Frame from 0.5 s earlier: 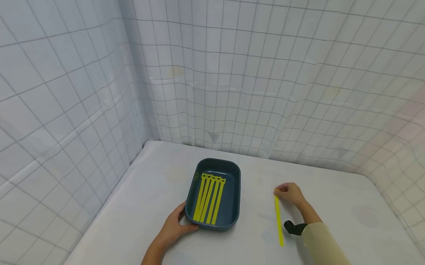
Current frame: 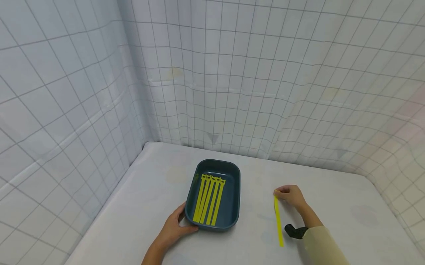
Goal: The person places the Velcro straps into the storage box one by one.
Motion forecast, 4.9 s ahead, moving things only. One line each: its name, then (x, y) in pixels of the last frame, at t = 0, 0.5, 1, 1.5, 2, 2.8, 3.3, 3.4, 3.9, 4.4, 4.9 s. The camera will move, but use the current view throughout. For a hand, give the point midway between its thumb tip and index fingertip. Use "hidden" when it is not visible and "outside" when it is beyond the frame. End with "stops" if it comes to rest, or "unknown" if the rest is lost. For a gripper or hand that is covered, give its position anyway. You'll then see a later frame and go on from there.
yellow Velcro strap: (278, 219) (278, 218) (279, 218) (286, 216) (291, 218) (295, 220) (297, 206) (294, 204) (264, 182) (238, 194) (232, 199)
right hand: (268, 193) (270, 190) (276, 187) (285, 186) (294, 189) (301, 192) (304, 186) (303, 182) (275, 160) (242, 168) (234, 175)

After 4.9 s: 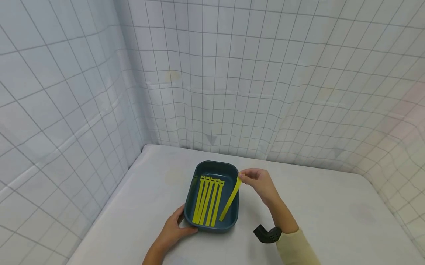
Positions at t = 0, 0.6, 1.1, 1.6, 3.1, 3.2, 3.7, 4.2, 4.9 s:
right hand: (232, 175) (226, 176) (223, 177) stops

